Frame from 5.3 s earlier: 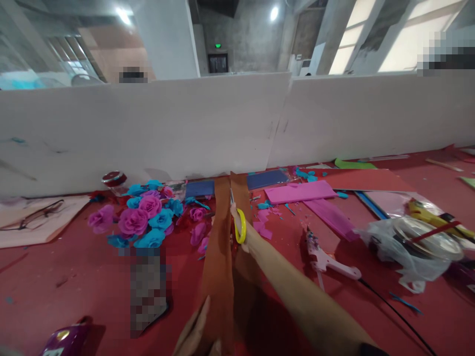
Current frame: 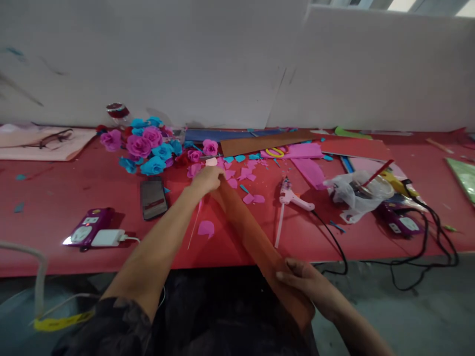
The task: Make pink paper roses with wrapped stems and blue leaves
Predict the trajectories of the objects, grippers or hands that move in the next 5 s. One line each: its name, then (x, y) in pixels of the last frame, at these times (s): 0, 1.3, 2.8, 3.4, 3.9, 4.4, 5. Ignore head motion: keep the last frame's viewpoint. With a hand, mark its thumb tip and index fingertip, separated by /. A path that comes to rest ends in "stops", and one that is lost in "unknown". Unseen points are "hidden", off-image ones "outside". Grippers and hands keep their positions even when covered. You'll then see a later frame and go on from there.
narrow brown crepe paper strip: (260, 247) (260, 262) (250, 250) stops
pink hot glue gun: (290, 197) (290, 197) (254, 192) (250, 192) (248, 191) stops
left hand: (218, 182)/(226, 180) (251, 241)/(244, 222) (228, 226)/(229, 216) (229, 225)/(229, 212) (231, 228)/(231, 214) stops
right hand: (277, 275)/(271, 274) (295, 263)/(296, 269) (253, 197)/(253, 206) (248, 197)/(249, 205) unknown

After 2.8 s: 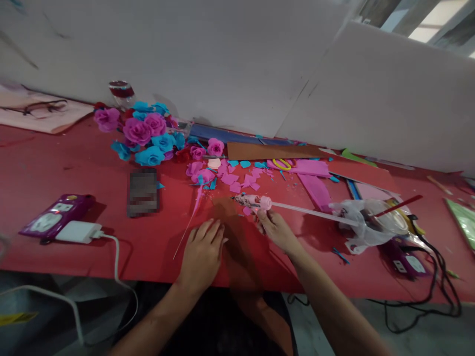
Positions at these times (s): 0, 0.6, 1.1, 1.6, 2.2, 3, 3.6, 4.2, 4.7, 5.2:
narrow brown crepe paper strip: (245, 272) (243, 271) (244, 272) (244, 271) (245, 271) (247, 274) (244, 271) (242, 273) (232, 263) (238, 272)
pink hot glue gun: (259, 205) (254, 203) (252, 203) (250, 202) (249, 204) (245, 216) (255, 199) (281, 196) (286, 200) (286, 200)
left hand: (223, 239)/(226, 227) (224, 237)/(226, 222) (227, 242)/(228, 225) (227, 242)/(228, 225) (227, 242)/(229, 226) (227, 245)/(227, 231) (228, 244)/(228, 230) (227, 245)/(226, 231) (199, 198)/(200, 198) (195, 215)/(192, 207)

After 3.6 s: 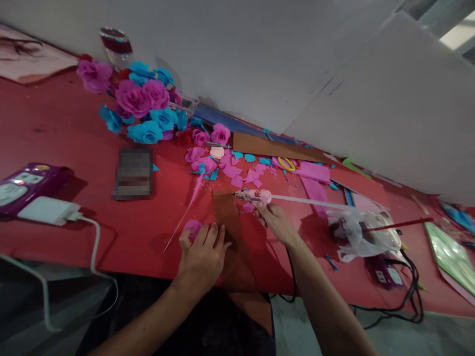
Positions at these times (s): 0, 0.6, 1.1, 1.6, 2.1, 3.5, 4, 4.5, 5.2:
narrow brown crepe paper strip: (240, 272) (238, 274) (228, 262) (234, 272) (236, 267) (220, 270) (215, 267) (210, 267) (208, 271)
pink hot glue gun: (260, 198) (285, 197) (288, 200) stops
pink paper rose with wire stem and blue leaves: (204, 166) (204, 166) (212, 169) (204, 168) (199, 177) (209, 177) (206, 180) (206, 182) (213, 186)
left hand: (226, 242)/(227, 226) (226, 243)/(226, 227) (199, 188)/(200, 188) (198, 209)/(194, 200) (184, 215)/(183, 213) (202, 216)/(195, 211) (195, 215)/(188, 212) (192, 217)/(187, 214) (199, 224)/(193, 220)
right hand: (259, 203)/(255, 211) (287, 212)/(281, 198) (229, 245)/(227, 241) (249, 217)/(243, 215) (240, 216)/(238, 215) (222, 218)/(222, 211) (210, 210)/(207, 203) (209, 210)/(208, 203) (223, 213)/(215, 210)

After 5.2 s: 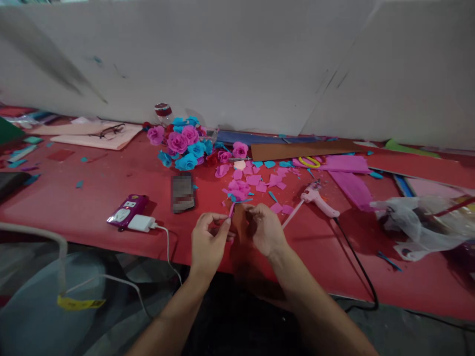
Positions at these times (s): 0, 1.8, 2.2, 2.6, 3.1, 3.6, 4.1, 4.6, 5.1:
narrow brown crepe paper strip: (245, 257) (258, 266) (256, 269) (253, 269) (252, 266) (254, 260) (252, 263) (254, 263) (255, 266)
pink paper rose with wire stem and blue leaves: (238, 191) (251, 198) (249, 197) (247, 200) (244, 199) (241, 198) (243, 200) stops
left hand: (232, 220)/(228, 219) (245, 219)/(246, 221) (243, 222)/(245, 219) (240, 222)/(242, 219) (238, 222)/(235, 219) (239, 224)/(242, 213) (239, 224)/(231, 222) (240, 222)/(241, 221) (236, 226)/(243, 223)
right hand: (249, 210)/(243, 209) (258, 218)/(255, 219) (244, 224)/(245, 217) (247, 218)/(243, 216) (247, 217)/(249, 215) (246, 216)/(244, 214) (245, 216)/(243, 218) (249, 214)/(253, 216) (247, 217)/(250, 217)

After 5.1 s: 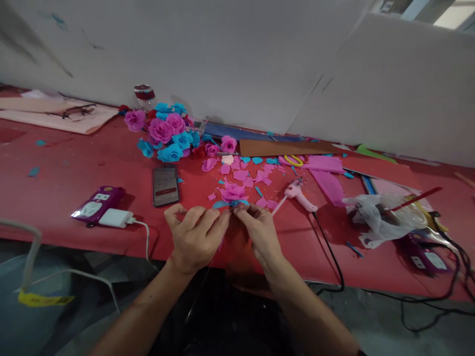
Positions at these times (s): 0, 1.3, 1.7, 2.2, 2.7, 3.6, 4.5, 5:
narrow brown crepe paper strip: (240, 259) (244, 254) (250, 255) (257, 256) (257, 256) (257, 251) (251, 255) (248, 256)
pink paper rose with wire stem and blue leaves: (234, 194) (229, 192) (233, 190) (236, 191) (235, 191) (221, 182) (211, 180) (221, 188)
left hand: (223, 219)/(230, 217) (231, 210)/(231, 204) (235, 208)/(233, 206) (237, 210)/(235, 207) (237, 209)/(235, 205) (218, 200)/(221, 199) (203, 201)/(208, 196) (218, 206)/(222, 201)
right hand: (234, 211)/(236, 211) (233, 209)/(233, 206) (239, 208)/(238, 207) (247, 209)/(246, 209) (247, 211)/(247, 210) (254, 202)/(252, 195) unknown

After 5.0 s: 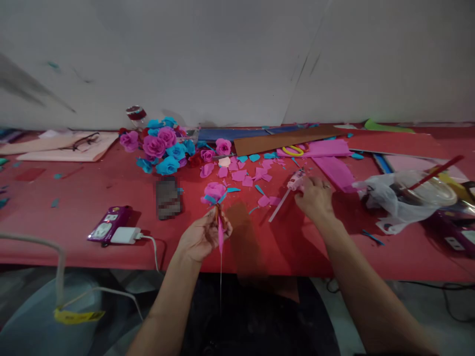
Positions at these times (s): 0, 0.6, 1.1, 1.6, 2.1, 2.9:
pink paper rose with wire stem and blue leaves: (215, 193) (214, 196) (226, 194) (229, 194) (228, 193) (222, 193)
left hand: (216, 211)/(218, 206) (221, 215)/(219, 212) (238, 211)/(234, 206) (236, 211)/(235, 208) (236, 209)/(233, 206) (233, 210)/(231, 208)
right hand: (301, 194)/(299, 182) (303, 191)/(304, 179) (234, 216)/(236, 209) (240, 210)/(239, 211) (237, 213)/(236, 209) (237, 216)/(237, 211)

